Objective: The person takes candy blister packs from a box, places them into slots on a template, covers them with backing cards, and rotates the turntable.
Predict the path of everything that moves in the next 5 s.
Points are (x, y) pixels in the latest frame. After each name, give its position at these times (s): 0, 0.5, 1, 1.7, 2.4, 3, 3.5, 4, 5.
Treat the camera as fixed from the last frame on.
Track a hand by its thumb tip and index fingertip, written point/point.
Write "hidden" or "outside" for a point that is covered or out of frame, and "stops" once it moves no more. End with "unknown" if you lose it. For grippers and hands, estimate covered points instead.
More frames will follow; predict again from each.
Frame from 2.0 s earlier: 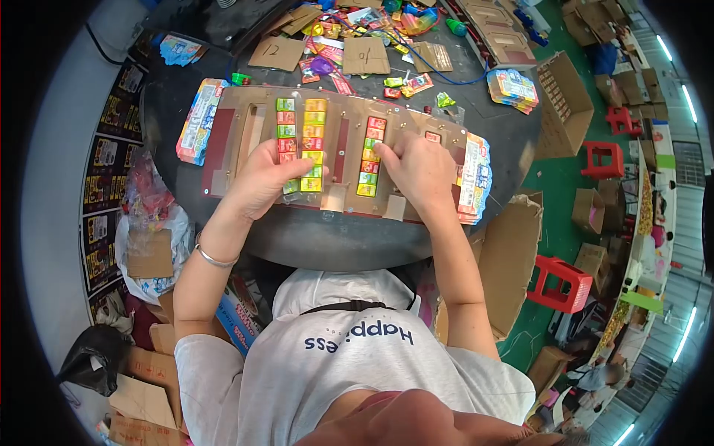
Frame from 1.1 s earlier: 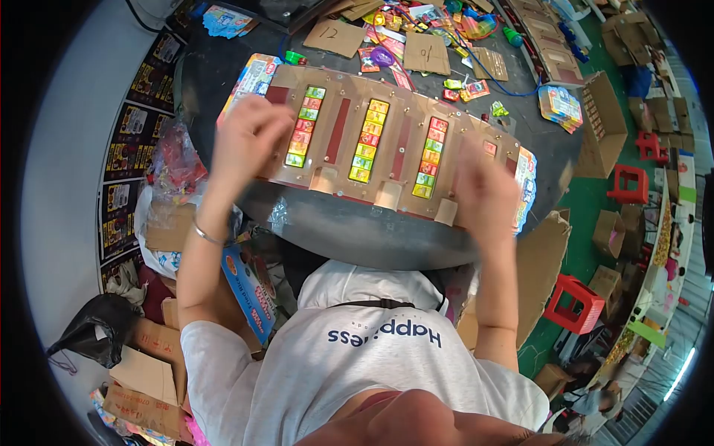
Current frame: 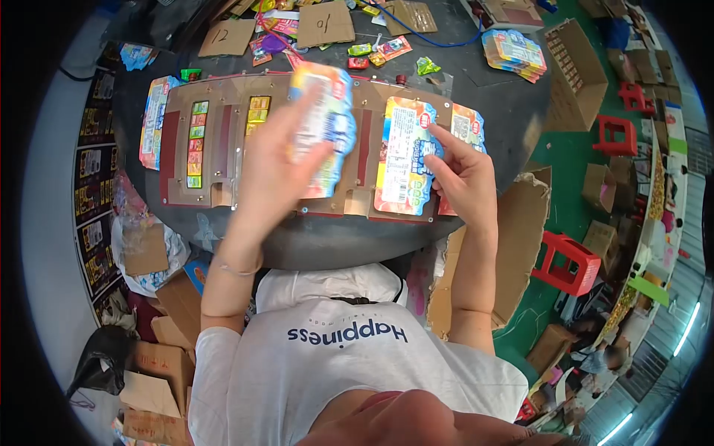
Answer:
round black turntable: (329, 84) (329, 84) (329, 84) (329, 84) (329, 84) (335, 80) (331, 73) (290, 67) (324, 81)
colorful backing card: (321, 130) (336, 148) (321, 138) (321, 138) (321, 138) (321, 138) hidden hidden hidden
colorful backing card: (157, 120) (157, 120) (156, 119) (164, 155) (179, 151) (179, 151) hidden hidden hidden
colorful backing card: (466, 145) (466, 145) (464, 161) (260, 154) (233, 149) (233, 149) hidden hidden hidden
left hand: (326, 150)/(312, 84) (338, 184)/(344, 121) (156, 113)/(150, 110) (175, 152)/(165, 117) (192, 215)/(175, 152) (191, 219)/(199, 206) (161, 202)/(176, 191) (111, 145)/(120, 149) (446, 321)/(449, 282)
right hand: (430, 161)/(434, 128) (394, 198)/(431, 135) (464, 176)/(483, 153) (297, 168)/(308, 109) (419, 117)/(454, 79) (513, 178)/(502, 168) (486, 198)/(478, 188) (450, 272)/(439, 264) (477, 267)/(475, 265)

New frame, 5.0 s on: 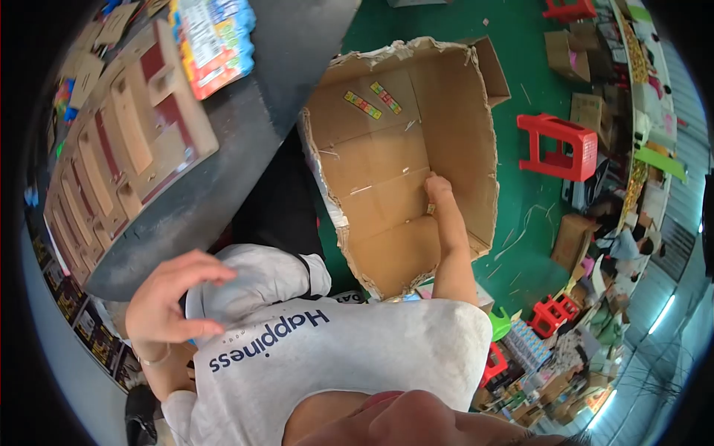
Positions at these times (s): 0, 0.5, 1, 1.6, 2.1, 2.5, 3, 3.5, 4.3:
mostly yellow candy blister pack: hidden hidden (290, 261) (112, 132) (96, 142) stops
multicolor candy blister pack: hidden hidden (286, 260) (55, 227) (74, 189) (82, 180) stops
red and yellow candy blister pack: hidden hidden (286, 260) (54, 236) (53, 238) (63, 231) (69, 217) stops
yellow and green candy blister pack: hidden hidden (296, 253) (60, 233) (59, 241) (71, 238) (60, 237) stops
left hand: (227, 339)/(227, 275) (219, 336)/(222, 275) (303, 312)/(308, 267) (48, 254)/(52, 221) (48, 257)/(50, 226) (60, 257)/(57, 233) (55, 245)/(44, 244) (67, 229)/(46, 206) (51, 237)/(45, 237)
right hand: (430, 185)/(428, 184) (433, 199)/(428, 190) (294, 285)/(258, 247) (102, 133)/(116, 132) (61, 196)/(74, 194) (52, 240)/(67, 234) unknown

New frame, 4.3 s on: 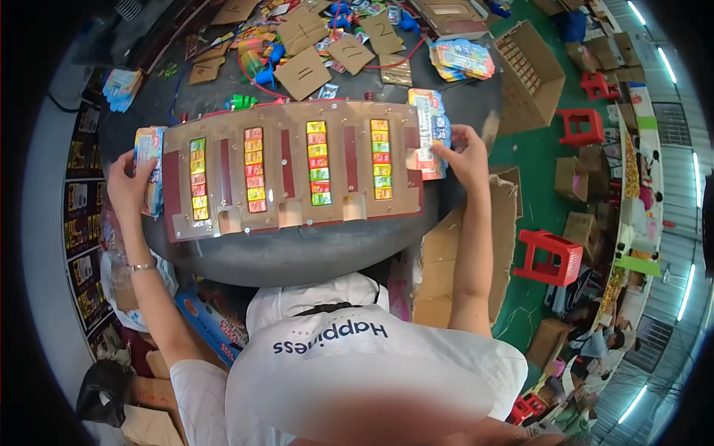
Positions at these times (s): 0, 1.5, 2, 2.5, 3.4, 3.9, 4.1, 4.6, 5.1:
round black turntable: (296, 111) (296, 111) (296, 111) (296, 111) (326, 104) (280, 92) (279, 93) (296, 87) (296, 87)
colorful backing card: (148, 169) (325, 158) (325, 158) (325, 158) (325, 158) hidden hidden hidden hidden
colorful backing card: (431, 134) (385, 155) (385, 155) (385, 155) (385, 155) hidden hidden hidden hidden
colorful backing card: hidden (148, 171) (165, 172) (216, 176) (150, 92) hidden hidden hidden hidden
colorful backing card: hidden (431, 137) (398, 150) (275, 167) (175, 114) hidden hidden hidden hidden
left hand: (148, 160)/(137, 153) (151, 165)/(140, 161) (142, 175)/(127, 141) (207, 213)/(188, 152) (174, 246)/(184, 234) (115, 207)/(125, 204) (107, 188)/(118, 190) (238, 228)/(230, 202) (387, 289)/(380, 246)
right hand: (435, 147)/(451, 130) (430, 148)/(449, 125) (407, 161)/(414, 130) (257, 211)/(267, 149) (433, 214)/(426, 211) (437, 196)/(433, 190) (415, 228)/(415, 219) (455, 202)/(455, 203) (443, 203)/(442, 205)

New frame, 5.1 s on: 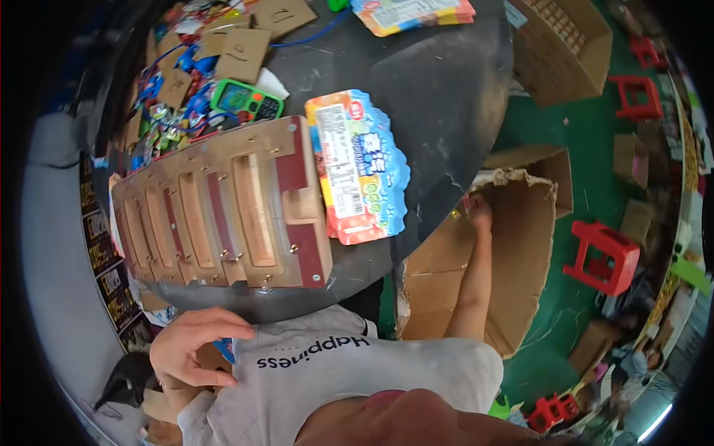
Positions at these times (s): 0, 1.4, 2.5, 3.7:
multicolor candy blister pack: (466, 204) (344, 332) (154, 341) (160, 361)
multicolor candy blister pack: (456, 213) (425, 250) (236, 277) (250, 285)
left hand: (241, 380)/(247, 327) (350, 368)/(375, 333) (147, 312)/(157, 309) (155, 341)/(162, 334)
right hand: (469, 200)/(468, 202) (350, 365)/(367, 343) unknown

